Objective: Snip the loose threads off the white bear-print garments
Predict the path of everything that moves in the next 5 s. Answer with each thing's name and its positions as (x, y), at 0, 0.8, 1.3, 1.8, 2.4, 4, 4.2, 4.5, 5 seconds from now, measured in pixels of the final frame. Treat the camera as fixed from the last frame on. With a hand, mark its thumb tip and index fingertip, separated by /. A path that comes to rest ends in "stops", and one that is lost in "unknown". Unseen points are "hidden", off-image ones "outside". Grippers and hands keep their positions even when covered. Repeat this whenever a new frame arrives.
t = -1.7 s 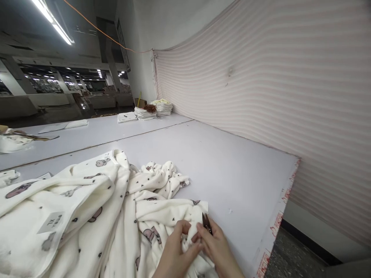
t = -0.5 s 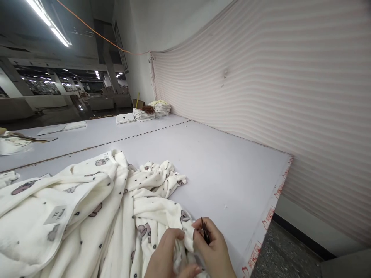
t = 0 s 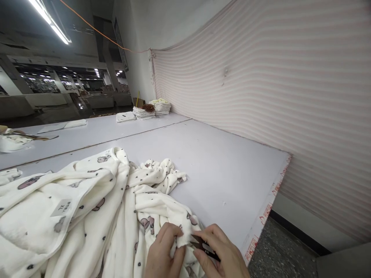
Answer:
black thread snips: (204, 247) (197, 247) (202, 246) (202, 249) (197, 236) (212, 206) (201, 203) (192, 214) (209, 221)
bundle of white bear-print garments: (99, 216) (97, 219) (97, 219) (98, 219) (99, 214) (102, 216) (102, 217) (95, 222) (95, 231)
left hand: (177, 243)/(183, 241) (178, 241)/(184, 239) (181, 242)/(181, 241) (182, 244)/(184, 243) (185, 236)/(185, 240) (192, 237)/(193, 232) (180, 201)/(180, 201) (178, 247)/(177, 243) (193, 245)/(190, 224)
right hand: (196, 249)/(191, 233) (193, 248)/(190, 237) (192, 243)/(189, 228) (193, 244)/(188, 239) (186, 236)/(183, 233) (207, 202)/(202, 202) (197, 198)/(193, 200) (190, 207)/(186, 212) (200, 219)/(198, 217)

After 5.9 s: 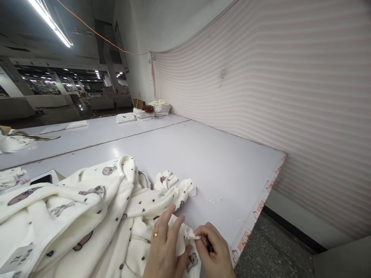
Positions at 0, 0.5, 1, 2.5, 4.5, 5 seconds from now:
black thread snips: (208, 244) (209, 253) (204, 252) (202, 239) hidden (208, 247)
left hand: (180, 244)/(182, 226) (174, 252)/(178, 256) (177, 249)/(179, 250) (185, 234)/(184, 243) (179, 239)/(188, 239) (179, 239)/(189, 238)
right hand: (199, 236)/(195, 239) (198, 251)/(193, 244) (194, 252)/(191, 243) (188, 231)/(187, 239) unknown

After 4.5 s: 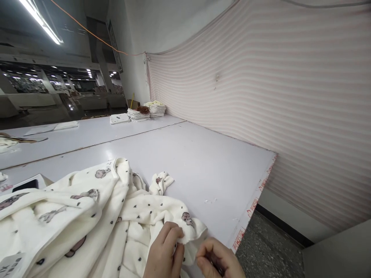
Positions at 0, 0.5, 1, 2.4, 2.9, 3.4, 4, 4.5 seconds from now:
black thread snips: hidden (204, 247) (205, 228) (184, 226) (171, 177) (184, 205) (207, 211) (204, 250)
bundle of white bear-print garments: (99, 225) (98, 225) (98, 224) (91, 221) (96, 221) (90, 213) (82, 232) (70, 252)
left hand: (176, 240)/(184, 239) (176, 240)/(186, 239) (185, 228)/(182, 235) (174, 223)/(173, 232) unknown

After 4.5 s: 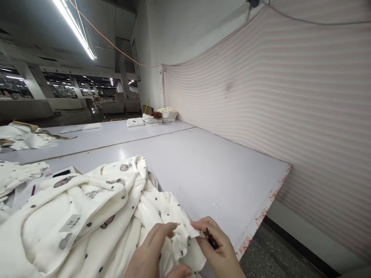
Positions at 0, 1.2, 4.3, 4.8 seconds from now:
black thread snips: (211, 239) (217, 247) hidden hidden
left hand: (182, 260)/(176, 229) (170, 255)/(179, 263) unknown
right hand: (198, 234)/(191, 228) (202, 241)/(205, 252) outside (168, 275)/(154, 268)

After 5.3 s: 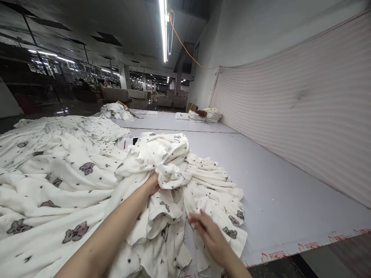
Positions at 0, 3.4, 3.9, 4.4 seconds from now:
bundle of white bear-print garments: (162, 197) (205, 166) (207, 163) (192, 158)
right hand: (202, 219)/(193, 211) (220, 140)/(221, 142) (209, 133)/(211, 132) (180, 163)/(174, 153)

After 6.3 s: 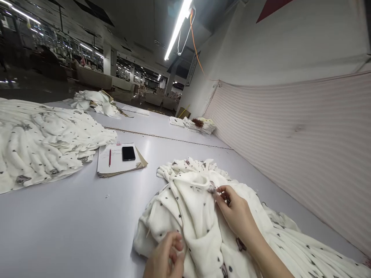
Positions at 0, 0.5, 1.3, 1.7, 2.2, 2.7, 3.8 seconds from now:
black thread snips: (224, 196) (214, 251) (201, 252) (205, 250) (190, 237) (174, 224) (197, 204)
bundle of white bear-print garments: (214, 228) (221, 237) (219, 237) (216, 234) (215, 230) (208, 222) (212, 213)
right hand: (217, 194)/(217, 196) (202, 259)/(204, 258) (212, 255)/(209, 262) (216, 254)/(212, 256) (213, 254)/(208, 259) (166, 225)/(165, 222) (191, 200)/(189, 201)

